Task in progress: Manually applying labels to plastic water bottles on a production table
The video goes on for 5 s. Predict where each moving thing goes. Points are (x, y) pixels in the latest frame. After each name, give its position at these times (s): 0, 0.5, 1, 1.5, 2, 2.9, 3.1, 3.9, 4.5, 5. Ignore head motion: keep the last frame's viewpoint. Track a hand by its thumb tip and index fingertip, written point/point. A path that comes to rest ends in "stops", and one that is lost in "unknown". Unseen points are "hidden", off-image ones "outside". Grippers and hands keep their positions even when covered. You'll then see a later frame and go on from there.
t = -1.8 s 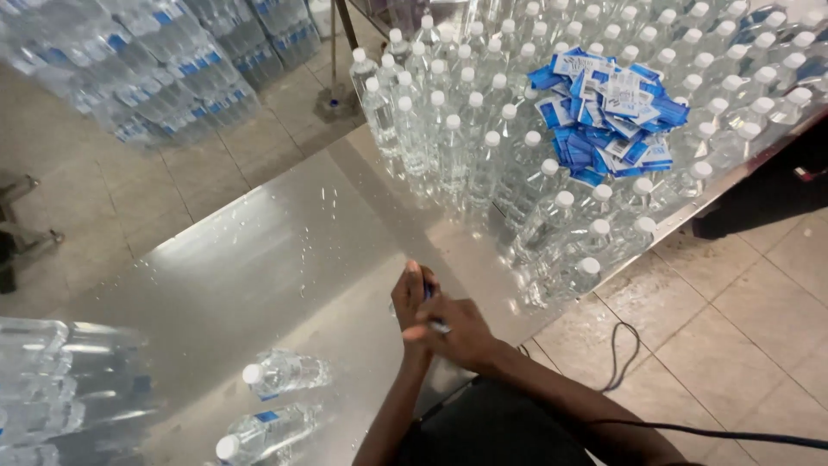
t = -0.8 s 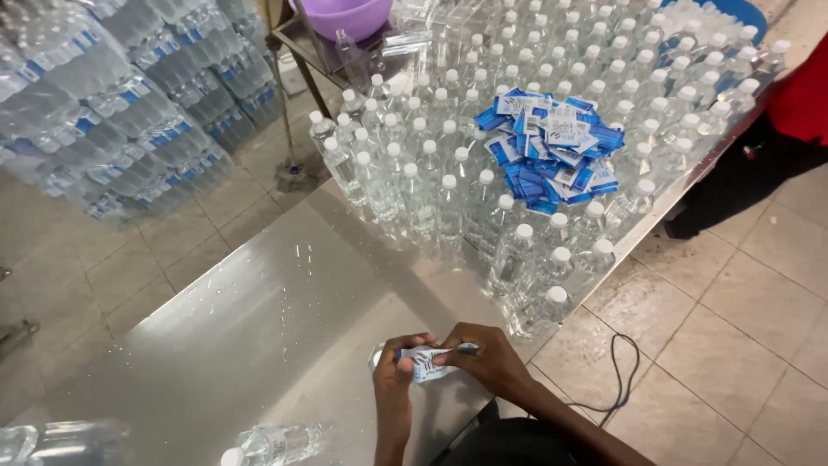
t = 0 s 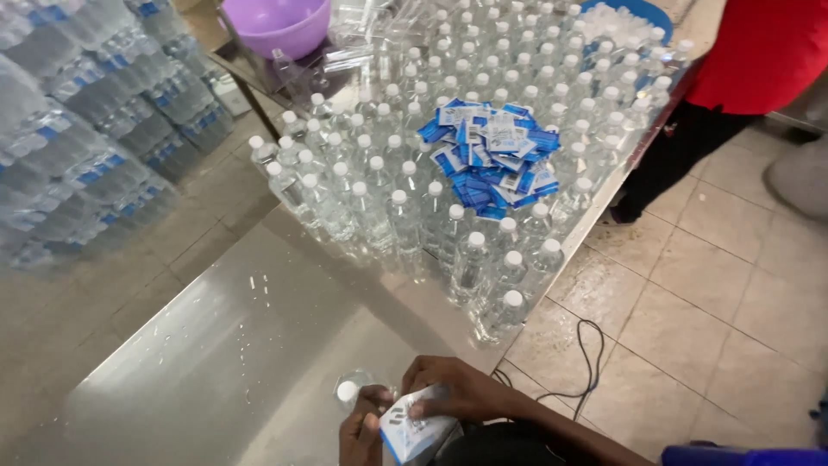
clear water bottle with white cap: (353, 391) (353, 391) (353, 391) (351, 392) (356, 390) (355, 388) (354, 386) (367, 381) stops
blue and white sleeve label: (414, 426) (438, 418) (382, 449) (324, 392) (337, 387) (353, 383) (354, 381) (350, 383) stops
left hand: (370, 415)/(383, 425) (412, 417)/(418, 432) (347, 454)/(363, 461) (326, 400)/(323, 405) (321, 387)/(325, 372) (330, 383)/(329, 369) (330, 388)/(332, 370) (334, 397)/(331, 374) (336, 396)/(329, 369) (338, 407)/(326, 382)
right hand: (410, 409)/(412, 402) (439, 383)/(441, 399) (388, 430)/(382, 421) (355, 401)/(354, 391) (365, 405)/(364, 400) (371, 408)/(364, 394) (378, 405)/(369, 388) (364, 393)/(369, 384) (362, 419)/(355, 412) (362, 398)/(366, 377)

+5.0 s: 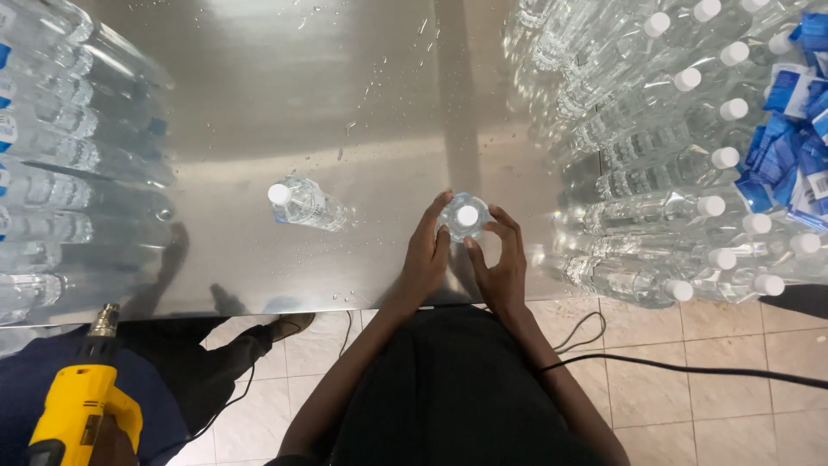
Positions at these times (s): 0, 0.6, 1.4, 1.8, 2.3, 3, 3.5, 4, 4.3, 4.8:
clear water bottle with white cap: (464, 220) (464, 221) (464, 221) (463, 221) (461, 220) (447, 217) (316, 225) (280, 218) stops
blue and white sleeve label: (464, 217) (464, 219) (464, 221) (463, 221) (461, 220) (446, 217) (320, 222) (279, 215) stops
clear water bottle with white cap: (630, 282) (630, 282) (630, 282) (630, 282) (630, 282) (630, 282) (630, 282) (630, 282) (562, 270) (463, 222)
left hand: (443, 224)/(449, 194) (439, 219)/(446, 193) (436, 213)/(451, 192) (438, 223)/(449, 196) (436, 218)/(442, 203) (416, 203)/(422, 204) (320, 257)/(293, 255) (443, 267)/(433, 252) (557, 281)/(545, 247) (491, 245)/(444, 213)
right hand: (468, 236)/(485, 224) (477, 236)/(488, 213) (492, 226)/(488, 202) (489, 237)/(492, 209) (487, 232)/(489, 205) (428, 239)/(463, 208) (329, 256)/(344, 198) (616, 283)/(698, 280) (549, 274)/(596, 249) outside

